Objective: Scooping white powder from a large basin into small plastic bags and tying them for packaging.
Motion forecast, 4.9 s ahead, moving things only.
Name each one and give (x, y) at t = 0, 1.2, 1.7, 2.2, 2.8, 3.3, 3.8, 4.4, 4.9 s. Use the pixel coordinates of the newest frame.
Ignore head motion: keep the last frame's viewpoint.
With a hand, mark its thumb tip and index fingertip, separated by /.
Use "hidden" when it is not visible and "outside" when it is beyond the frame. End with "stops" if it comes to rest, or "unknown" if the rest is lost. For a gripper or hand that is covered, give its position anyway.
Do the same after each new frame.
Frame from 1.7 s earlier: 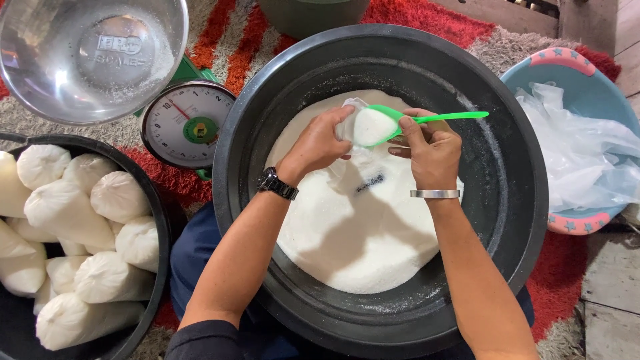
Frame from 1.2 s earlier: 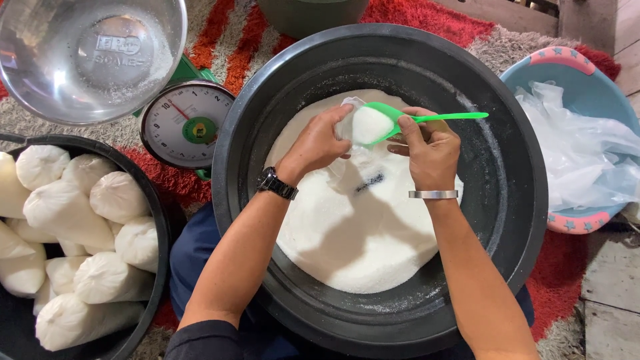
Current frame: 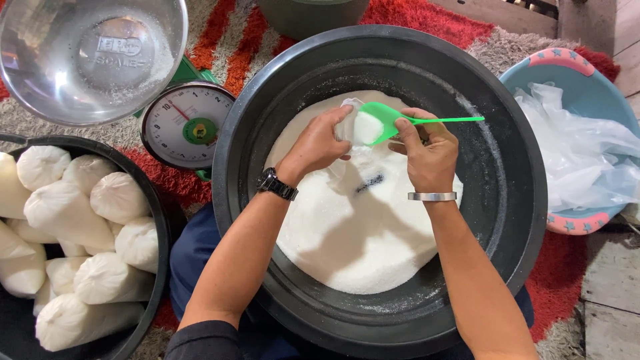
green plastic scoop: (395, 121) (396, 123) (421, 153) (363, 190) (392, 166) (410, 123) (403, 123) (397, 126) (396, 127)
right hand: (401, 121)/(406, 112) (397, 124)/(400, 112) (425, 148)/(426, 145) (358, 210)/(358, 205) (395, 160)/(394, 157) (422, 120)/(419, 117) (415, 121)/(412, 117) (403, 123)/(403, 119) (401, 123)/(402, 118)

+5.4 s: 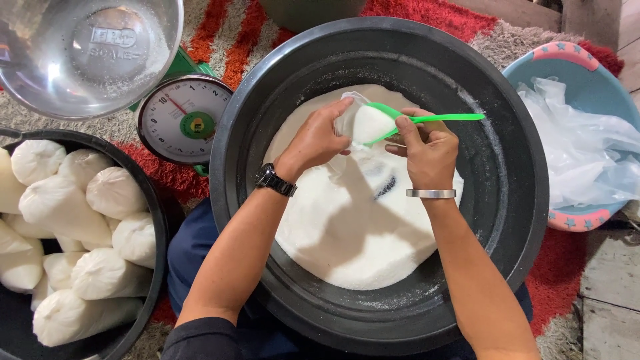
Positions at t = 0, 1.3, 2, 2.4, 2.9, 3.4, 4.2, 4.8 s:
green plastic scoop: (397, 121) (397, 119) (396, 118) (395, 118) (396, 119) (389, 158) (411, 140) (354, 175)
right hand: (404, 117)/(406, 112) (401, 118)/(405, 111) (398, 118)/(405, 109) (398, 120)/(404, 109) (396, 120)/(400, 107) (388, 160)/(384, 139) (412, 136)/(411, 131) (343, 190)/(345, 190)

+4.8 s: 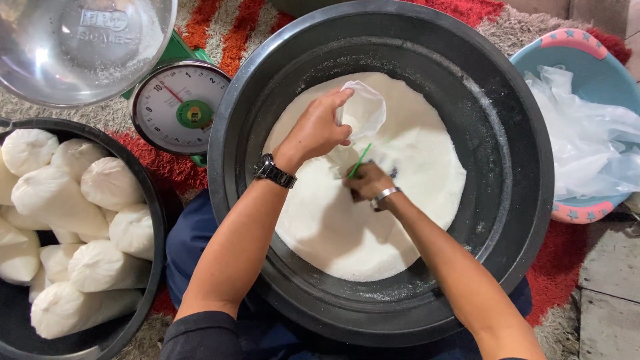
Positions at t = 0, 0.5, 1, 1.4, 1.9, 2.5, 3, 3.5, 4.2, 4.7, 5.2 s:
green plastic scoop: (356, 167) (354, 181) (420, 118) (411, 109) (406, 111) (404, 112) (403, 111) (404, 110) (402, 109) (398, 111) (431, 119)
right hand: (345, 182)/(347, 182) (360, 172)/(358, 170) (434, 113)/(430, 109) (424, 106)/(422, 102) (412, 108)/(414, 102) (410, 108)/(413, 102) (409, 109)/(413, 101) (407, 110)/(411, 101) (404, 111)/(410, 100) (399, 115)/(404, 102) (435, 116)/(436, 110)

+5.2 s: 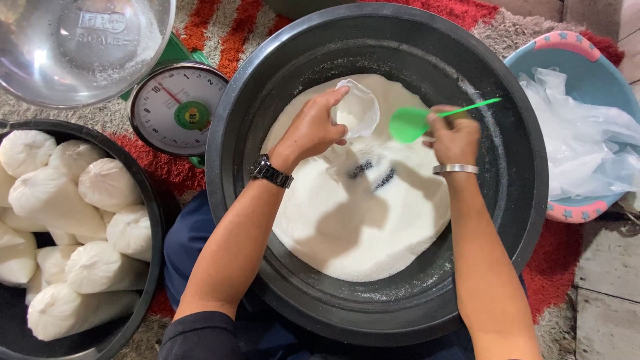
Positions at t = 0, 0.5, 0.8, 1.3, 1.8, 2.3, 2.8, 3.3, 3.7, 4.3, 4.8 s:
green plastic scoop: (428, 120) (368, 167) (349, 177) (365, 167) (413, 108) (401, 109) stops
open clear plastic bag: (354, 121) (351, 120) (351, 120) (351, 120) (348, 124) (346, 131) stops
right hand: (432, 117)/(433, 111) (368, 162)/(368, 159) (338, 194)/(341, 190) (369, 163)/(365, 158) (427, 106)/(423, 103) (413, 106)/(412, 102) (412, 105)/(411, 101) (405, 107)/(406, 102) stops

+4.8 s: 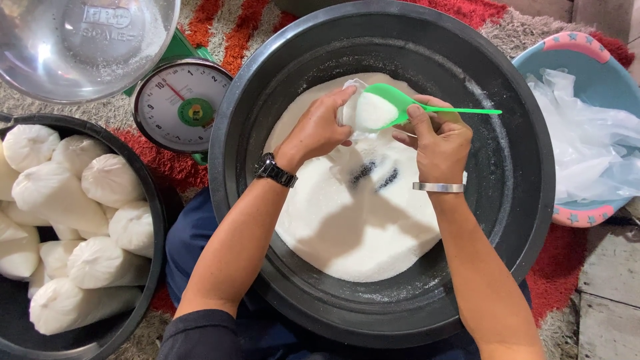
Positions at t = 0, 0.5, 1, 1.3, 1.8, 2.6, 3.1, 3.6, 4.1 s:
green plastic scoop: (408, 107) (409, 106) (406, 108) (405, 109) (447, 101) (369, 173) (356, 170) (400, 145) (418, 109)
open clear plastic bag: (355, 129) (357, 128) (358, 127) (359, 128) (360, 123) (360, 123) (359, 121) (361, 116) (356, 125)
right hand: (414, 108)/(417, 99) (415, 108)/(418, 99) (409, 111)/(414, 99) (406, 111)/(411, 99) (454, 102)/(455, 94) (370, 173)/(368, 172) (343, 190)/(343, 189) (413, 137)/(408, 131) (430, 108)/(428, 101)

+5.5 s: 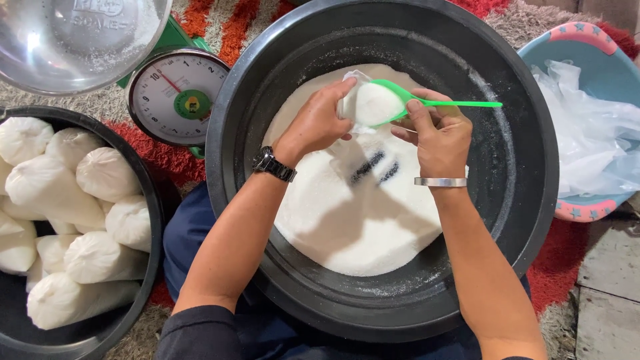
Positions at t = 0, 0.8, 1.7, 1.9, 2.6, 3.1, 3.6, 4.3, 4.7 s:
green plastic scoop: (407, 103) (411, 100) (406, 100) (406, 100) (385, 144) (376, 134) (384, 126) (395, 140) (358, 169)
open clear plastic bag: (357, 118) (358, 116) (359, 115) (359, 115) (364, 108) (360, 115) (356, 105) (352, 108) (348, 110)
left hand: (350, 124)/(355, 78) (349, 122)/(356, 74) (349, 122)/(357, 72) (349, 122)/(356, 71) (352, 117)/(359, 72) (348, 112)/(356, 97) (348, 91)/(359, 55) (340, 110)/(351, 63) (341, 112)/(351, 64)
right hand: (415, 101)/(418, 92) (418, 101)/(419, 92) (406, 104)/(412, 92) (406, 105)/(411, 92) (386, 144)/(385, 132) (378, 135)/(374, 128) (386, 125)/(381, 116) (397, 137)/(399, 130) (361, 168)/(358, 163)

